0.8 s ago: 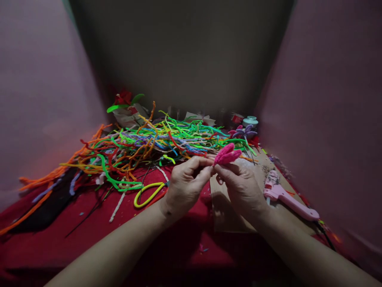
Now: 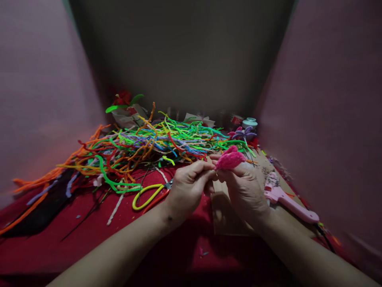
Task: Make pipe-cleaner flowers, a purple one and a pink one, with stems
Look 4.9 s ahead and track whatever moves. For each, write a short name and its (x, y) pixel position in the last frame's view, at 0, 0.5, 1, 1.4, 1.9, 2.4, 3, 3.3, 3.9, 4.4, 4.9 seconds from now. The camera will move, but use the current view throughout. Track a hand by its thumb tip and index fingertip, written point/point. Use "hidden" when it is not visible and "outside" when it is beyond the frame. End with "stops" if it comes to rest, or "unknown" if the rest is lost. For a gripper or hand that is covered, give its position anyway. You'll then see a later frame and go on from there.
pink pipe-cleaner flower with wire stem: (229, 159) (228, 160) (226, 156) (225, 147) (228, 147) (233, 152) (234, 165) (230, 175) (219, 174) (223, 183) (224, 188)
left hand: (216, 172)/(219, 176) (216, 174)/(217, 180) (220, 171)/(216, 177) (235, 155)/(230, 148) (228, 143)/(230, 144) (231, 151)/(235, 146) (243, 166)/(238, 168) (231, 174)/(247, 174) (213, 171)/(223, 187) (214, 178)/(231, 206) (233, 188)/(234, 201)
right hand: (218, 170)/(217, 170) (219, 171)/(217, 172) (219, 168)/(214, 162) (216, 165)/(211, 153) (221, 163)/(213, 154) (224, 167)/(214, 165) (219, 178)/(210, 177) (220, 183)/(212, 194) (222, 184)/(220, 200) (221, 201)/(226, 220) (223, 199)/(224, 223)

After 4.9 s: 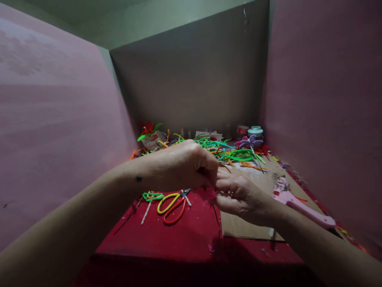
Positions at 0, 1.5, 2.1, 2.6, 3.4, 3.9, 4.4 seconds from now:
pink pipe-cleaner flower with wire stem: (209, 187) (221, 172) (230, 155) (223, 161) (217, 163) (217, 169) (219, 174)
left hand: (212, 185)/(212, 193) (205, 179)/(205, 158) (216, 173)/(218, 174) (215, 174)/(216, 181) (216, 171)/(221, 162) (218, 170)/(222, 166) (216, 174)/(218, 175)
right hand: (213, 195)/(212, 211) (214, 180)/(203, 180) (218, 166)/(216, 162) (214, 172)/(208, 167) (214, 177)/(205, 167) (213, 179)/(203, 172) (212, 181)/(199, 179)

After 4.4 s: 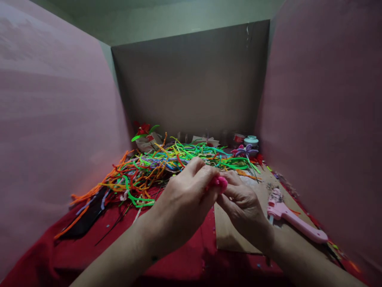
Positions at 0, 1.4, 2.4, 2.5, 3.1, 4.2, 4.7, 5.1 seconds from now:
pink pipe-cleaner flower with wire stem: (220, 183) (211, 176) (208, 196) (208, 198) (202, 215) (206, 207) stops
left hand: (218, 184)/(220, 184) (211, 194)/(225, 177) (205, 192)/(205, 199) (205, 193)/(205, 199) (208, 209)/(212, 218) (200, 199)/(207, 208) (204, 218)/(211, 220) (209, 219)/(215, 205)
right hand: (212, 191)/(200, 188) (212, 189)/(208, 202) (208, 195)/(206, 202) (208, 197)/(206, 204) (207, 214)/(210, 228) (204, 219)/(190, 228) (204, 226)/(192, 237) (204, 231)/(199, 246)

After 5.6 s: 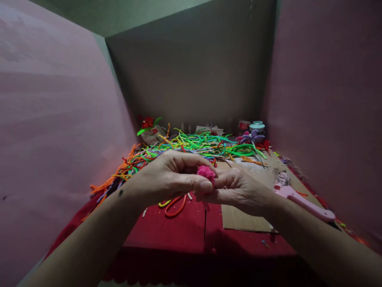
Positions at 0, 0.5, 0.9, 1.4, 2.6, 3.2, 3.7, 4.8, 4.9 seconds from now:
pink pipe-cleaner flower with wire stem: (206, 176) (209, 160) (221, 151) (221, 153) (222, 159) (209, 160) (220, 147) stops
left hand: (213, 185)/(216, 182) (210, 156)/(208, 154) (212, 173)/(213, 161) (210, 171)/(215, 168) (214, 176)/(214, 180) (206, 174)/(204, 183) (213, 163)/(215, 166) (212, 161)/(212, 168) (213, 161)/(212, 169)
right hand: (201, 201)/(196, 207) (205, 180)/(201, 184) (213, 160)/(210, 164) (212, 162)/(211, 171) (214, 171)/(208, 163) (207, 177)/(198, 171) (214, 157)/(210, 157) (216, 159)/(210, 154) (217, 158)/(212, 154)

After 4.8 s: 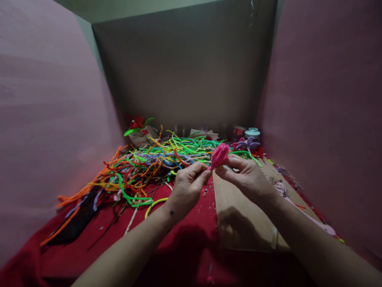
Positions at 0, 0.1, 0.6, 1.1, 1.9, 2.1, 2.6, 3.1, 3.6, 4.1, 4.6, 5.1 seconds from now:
pink pipe-cleaner flower with wire stem: (219, 156) (219, 157) (217, 162) (217, 160) (221, 162) (219, 162) (221, 163) (223, 161) (219, 161) (225, 163) (227, 166) (225, 168)
left hand: (211, 172)/(211, 180) (212, 172)/(211, 181) (214, 178)/(212, 188) (209, 175)/(210, 185) (216, 179)/(216, 188) (213, 180)/(214, 192) (214, 181)/(212, 190) (215, 184)/(213, 190) (210, 180)/(211, 189) (213, 181)/(213, 192) (215, 186)/(216, 188) (214, 184)/(211, 194)
right hand: (216, 170)/(209, 163) (218, 169)/(211, 163) (215, 176)/(209, 174) (213, 179)/(209, 170) (213, 175)/(210, 174) (213, 177)/(208, 174) (213, 176)/(210, 175) (214, 177)/(210, 173) (212, 180)/(206, 179) (212, 179)/(208, 179) (213, 179)/(210, 178) (214, 182)/(209, 180)

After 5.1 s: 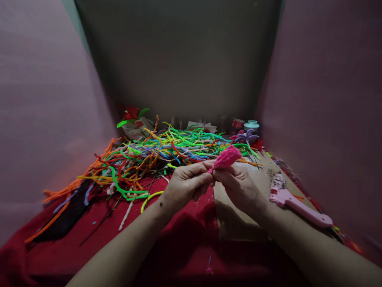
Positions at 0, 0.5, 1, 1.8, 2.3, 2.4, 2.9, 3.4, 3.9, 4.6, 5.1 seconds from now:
pink pipe-cleaner flower with wire stem: (226, 159) (223, 155) (219, 159) (216, 157) (218, 155) (218, 156) (219, 156) (223, 156) (218, 154) (219, 157) (222, 157)
left hand: (214, 175)/(211, 185) (212, 170)/(211, 182) (208, 174)/(208, 185) (207, 176)/(209, 187) (207, 170)/(216, 183) (206, 169)/(214, 183) (214, 174)/(211, 178) (214, 171)/(215, 176) (211, 169)/(211, 178) (212, 175)/(211, 180) (213, 174)/(213, 183)

